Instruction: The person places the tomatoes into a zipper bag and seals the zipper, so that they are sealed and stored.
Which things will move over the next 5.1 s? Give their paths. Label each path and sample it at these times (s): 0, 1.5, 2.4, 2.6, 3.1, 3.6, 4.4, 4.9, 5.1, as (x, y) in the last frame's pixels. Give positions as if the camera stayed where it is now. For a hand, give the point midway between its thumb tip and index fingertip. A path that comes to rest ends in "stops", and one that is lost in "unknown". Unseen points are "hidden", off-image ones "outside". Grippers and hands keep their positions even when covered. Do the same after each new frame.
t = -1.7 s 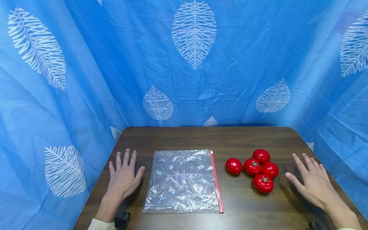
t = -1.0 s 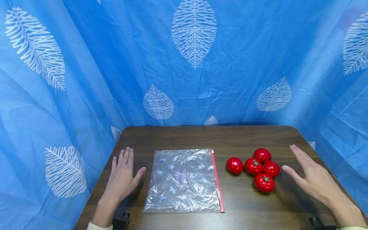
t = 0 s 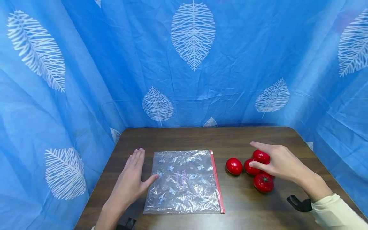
left hand: (151, 164) (179, 186) (177, 191) stops
right hand: (252, 155) (222, 163) (217, 166) (216, 166) (217, 167) (214, 165) (212, 167) stops

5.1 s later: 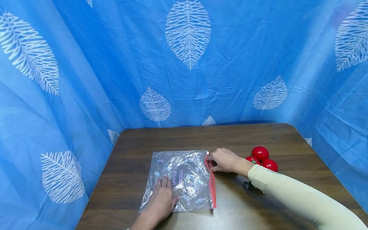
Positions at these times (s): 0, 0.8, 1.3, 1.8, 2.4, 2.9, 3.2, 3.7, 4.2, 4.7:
left hand: (175, 190) (174, 189) (173, 188) (185, 187) (215, 193) (219, 196) (216, 191) (210, 192) (207, 197) (205, 188)

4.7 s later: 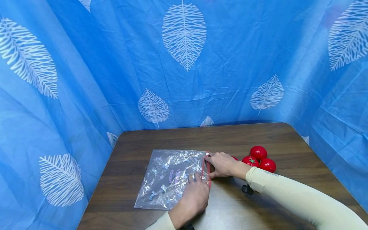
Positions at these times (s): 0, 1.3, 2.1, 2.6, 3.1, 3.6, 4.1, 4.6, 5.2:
left hand: (204, 188) (201, 182) (198, 178) (200, 181) (200, 182) (200, 182) (199, 180) (198, 180) (201, 183)
right hand: (207, 170) (208, 170) (207, 169) (223, 160) (251, 159) (272, 162) (281, 163) (280, 164) (273, 163)

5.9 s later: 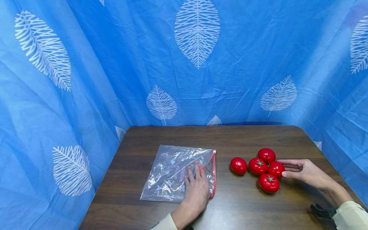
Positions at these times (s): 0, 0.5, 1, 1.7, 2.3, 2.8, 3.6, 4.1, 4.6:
red tomato: (276, 169) (278, 170) (287, 169) (283, 170) (253, 171) (233, 170) (216, 171) (213, 172) (209, 172)
right hand: (283, 168) (285, 168) (295, 169) (292, 169) (260, 170) (239, 169) (222, 170) (218, 172) (213, 172)

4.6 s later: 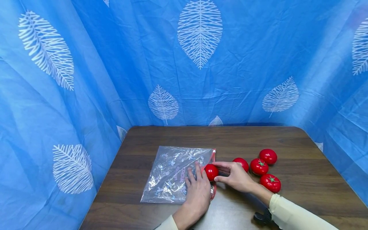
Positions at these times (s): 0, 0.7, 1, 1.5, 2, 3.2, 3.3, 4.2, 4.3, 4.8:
red tomato: (210, 172) (208, 172) (208, 172) (200, 171) (199, 171) (196, 170) stops
right hand: (214, 172) (213, 173) (213, 173) (209, 173) (208, 172) (210, 173) (212, 173) (235, 173) (238, 173) (251, 173)

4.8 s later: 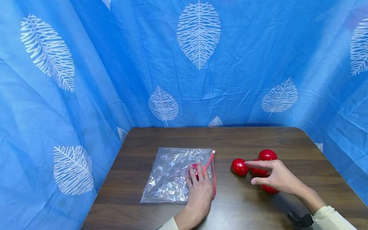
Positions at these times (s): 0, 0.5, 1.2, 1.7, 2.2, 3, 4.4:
red tomato: (270, 187) (270, 187) (270, 187) (270, 187) (270, 187) (270, 184) (262, 188)
right hand: (250, 173) (264, 175) (277, 178) (278, 180) (277, 182) (276, 183) (269, 187)

